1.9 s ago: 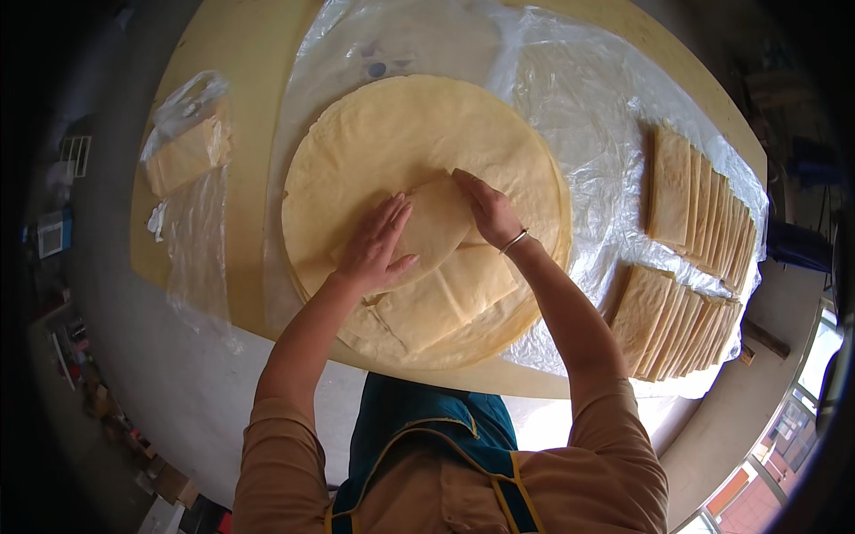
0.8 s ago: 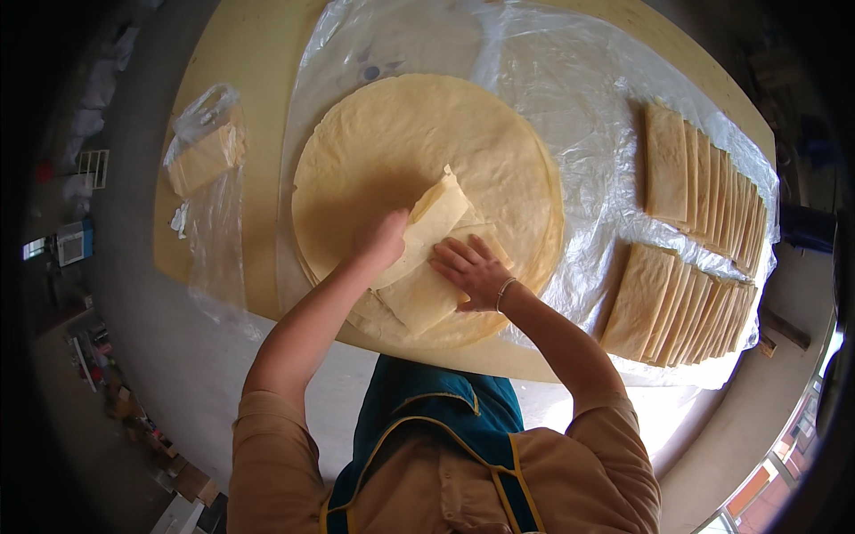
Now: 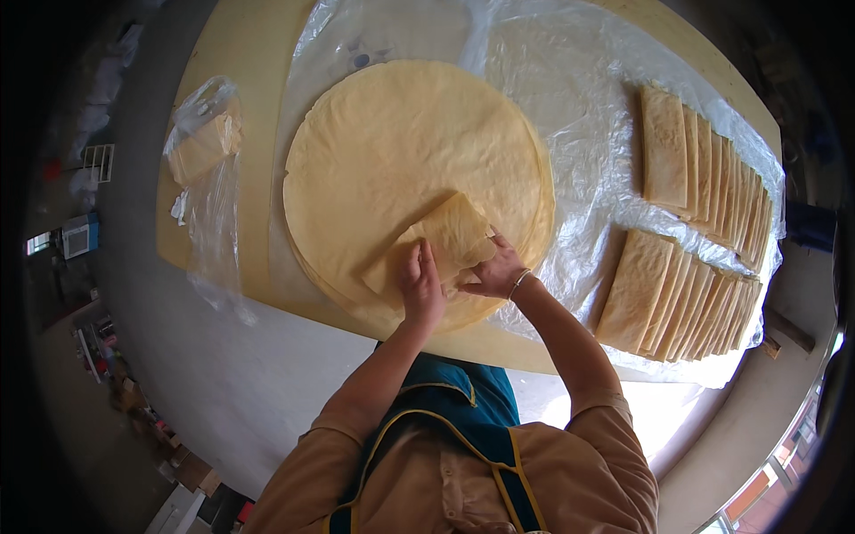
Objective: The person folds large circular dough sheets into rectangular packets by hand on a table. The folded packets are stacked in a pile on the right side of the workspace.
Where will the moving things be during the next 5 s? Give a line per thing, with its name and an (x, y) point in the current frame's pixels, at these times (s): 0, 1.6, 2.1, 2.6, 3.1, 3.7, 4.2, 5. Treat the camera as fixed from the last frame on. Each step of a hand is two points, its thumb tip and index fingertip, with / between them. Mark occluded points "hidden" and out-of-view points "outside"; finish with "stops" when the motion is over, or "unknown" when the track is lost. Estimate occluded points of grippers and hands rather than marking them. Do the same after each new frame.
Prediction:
dough sheet folded into a packet: (434, 247) (451, 251) (415, 236) (398, 248) (410, 264) (424, 245) (426, 273) (551, 258)
left hand: (439, 277)/(426, 242) (437, 279)/(425, 226) (412, 258)/(416, 229) (394, 255)/(402, 237) (400, 264)/(406, 245) (413, 247)/(413, 224) (414, 269)/(416, 241) (520, 250)/(518, 223)
right hand: (463, 283)/(457, 258) (449, 278)/(457, 278) (443, 250)/(428, 241) (430, 227)/(427, 220) (460, 205)/(448, 218) (446, 265)/(440, 265) (466, 239)/(457, 247) (529, 305)/(527, 311)

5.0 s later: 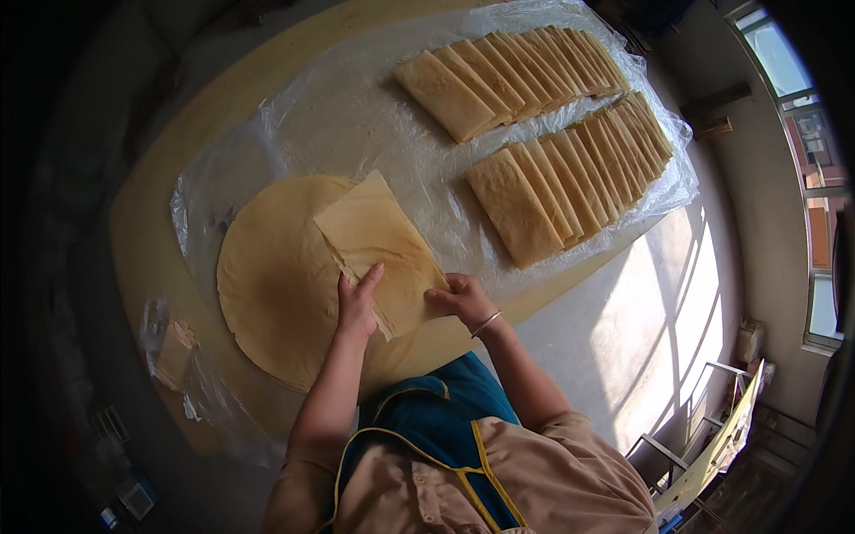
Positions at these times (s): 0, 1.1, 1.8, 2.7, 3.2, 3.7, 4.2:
dough sheet folded into a packet: (382, 254) (401, 122) (448, 87) (461, 82) stops
large thin dough sheet: (294, 280) (294, 280) (294, 280) (294, 280) (322, 286) (324, 278) (321, 276)
left hand: (380, 265)/(370, 249) (388, 143)/(381, 135) (401, 104)/(412, 109) (393, 142)/(381, 122) (338, 381)/(335, 382) (331, 376)/(327, 373) (305, 365)/(302, 366)
right hand: (427, 292)/(433, 297) (473, 112)/(479, 107) (460, 127)/(465, 127) (483, 119)/(486, 108) (397, 241)/(401, 227) (412, 251)/(422, 237) (421, 280)/(429, 265)

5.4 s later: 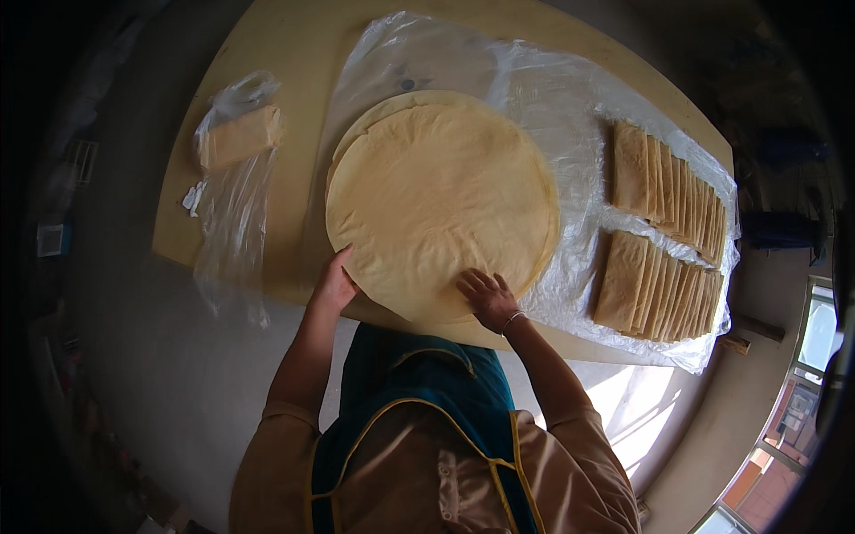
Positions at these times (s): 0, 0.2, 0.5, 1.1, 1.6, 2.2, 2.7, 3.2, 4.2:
large thin dough sheet: (441, 214) (440, 205) (439, 197) (447, 200) (443, 201) (447, 206) (445, 196) (444, 199) (432, 199)
left hand: (350, 250)/(363, 246) (335, 248)/(352, 242) (364, 246)/(337, 237) (429, 210)/(392, 186) (412, 214)/(384, 188) (408, 207)/(390, 174) (462, 204)/(453, 181) (450, 160)/(443, 169) (442, 151)/(436, 120)
right hand: (473, 303)/(460, 284) (465, 294)/(457, 281) (465, 273)/(460, 275) (463, 260)/(457, 260) (441, 294)/(437, 259) (525, 176)/(541, 162) (522, 187)/(524, 181) (469, 219)/(470, 197) (459, 231)/(450, 196)

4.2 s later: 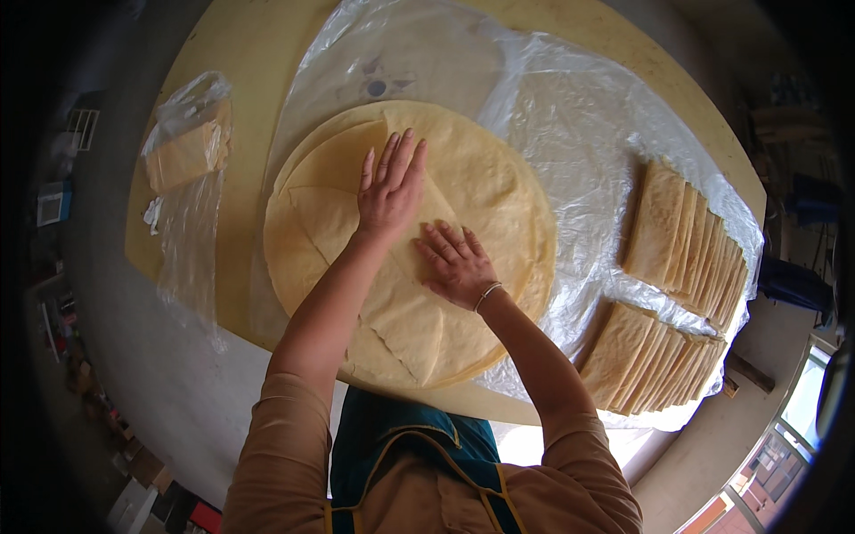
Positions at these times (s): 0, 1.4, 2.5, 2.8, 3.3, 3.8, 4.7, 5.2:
large thin dough sheet: (394, 247) (403, 266) (398, 241) (398, 240) (398, 230) (393, 235) (390, 260) (394, 264)
left hand: (414, 181)/(406, 142) (389, 358)/(402, 340) (410, 315)/(411, 287) (411, 315)/(408, 287) (336, 218)/(330, 216) (337, 208)/(335, 201) (311, 231)/(328, 215) (345, 242)/(368, 232)
right hand: (426, 283)/(419, 240) (487, 317)/(488, 310) (464, 280)/(480, 268) (437, 301)/(443, 259) (449, 182)/(459, 172) (447, 193)/(447, 185) (453, 210)/(444, 208) (450, 211)/(442, 209)

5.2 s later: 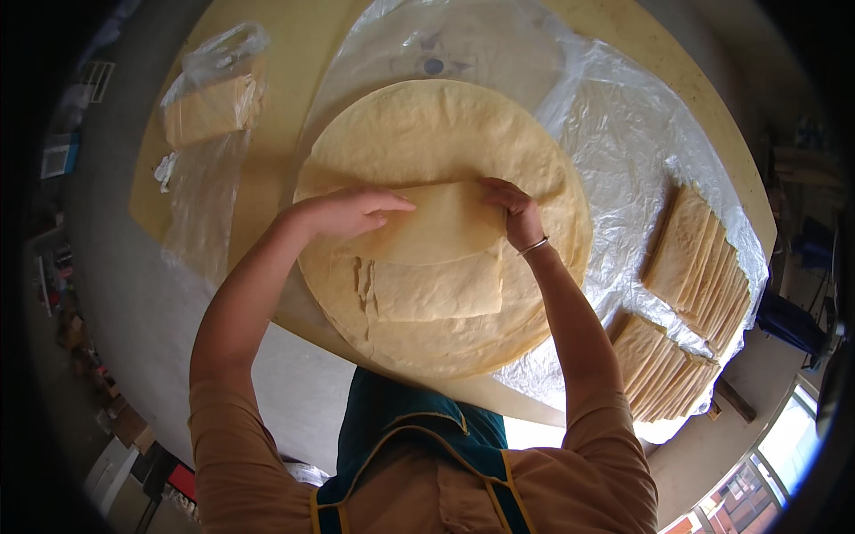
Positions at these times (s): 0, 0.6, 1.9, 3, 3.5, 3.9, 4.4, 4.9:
large thin dough sheet: (430, 250) (440, 250) (433, 250) (428, 231) (423, 212) (422, 213) (439, 213) (437, 275)
left hand: (384, 222)/(408, 214) (426, 252)/(438, 214) (431, 284)/(432, 229) (407, 232)/(404, 231) (439, 244)/(444, 201) (443, 237)/(439, 193) (429, 228)/(413, 179) (427, 274)/(423, 232)
right hand: (491, 203)/(483, 200) (511, 217)/(516, 187) (483, 310)/(481, 304) (474, 237)/(483, 230) (472, 210)/(490, 216) (469, 206)/(489, 211) (464, 238)/(467, 241) (473, 270)/(476, 256)

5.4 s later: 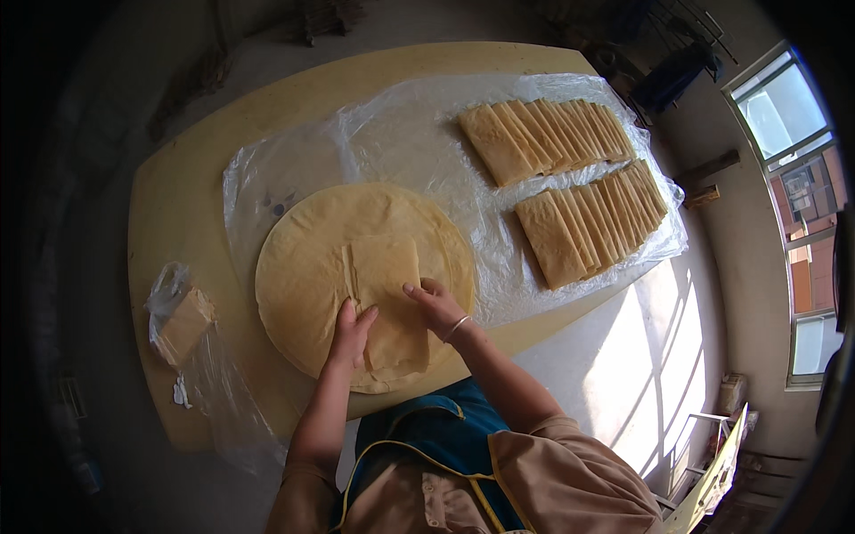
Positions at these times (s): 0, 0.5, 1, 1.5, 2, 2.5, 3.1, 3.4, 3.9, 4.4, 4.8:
large thin dough sheet: (387, 302) (464, 212) (473, 152) (477, 150) stops
large thin dough sheet: (334, 267) (334, 267) (334, 267) (334, 267) (334, 267) (363, 289) (363, 296) (362, 296) (355, 292) (362, 291) (354, 273)
left hand: (378, 306)/(374, 291) (450, 217)/(446, 211) (459, 162)/(455, 159) (459, 166)/(438, 155) (431, 179)/(412, 161) (369, 391)/(365, 389) (350, 379)/(333, 368) (317, 374)/(313, 360) (307, 377)/(312, 350) (327, 385)/(347, 349) (324, 386)/(346, 351)
right hand: (407, 285)/(403, 289) (480, 252)/(488, 258) (494, 175)/(500, 176) (498, 170)/(495, 157) (487, 258)/(485, 248) (439, 283)/(447, 280) (463, 345)/(464, 315) (443, 341)/(421, 333) (405, 344)/(402, 343) (451, 359)/(419, 342) (423, 348)/(399, 331)

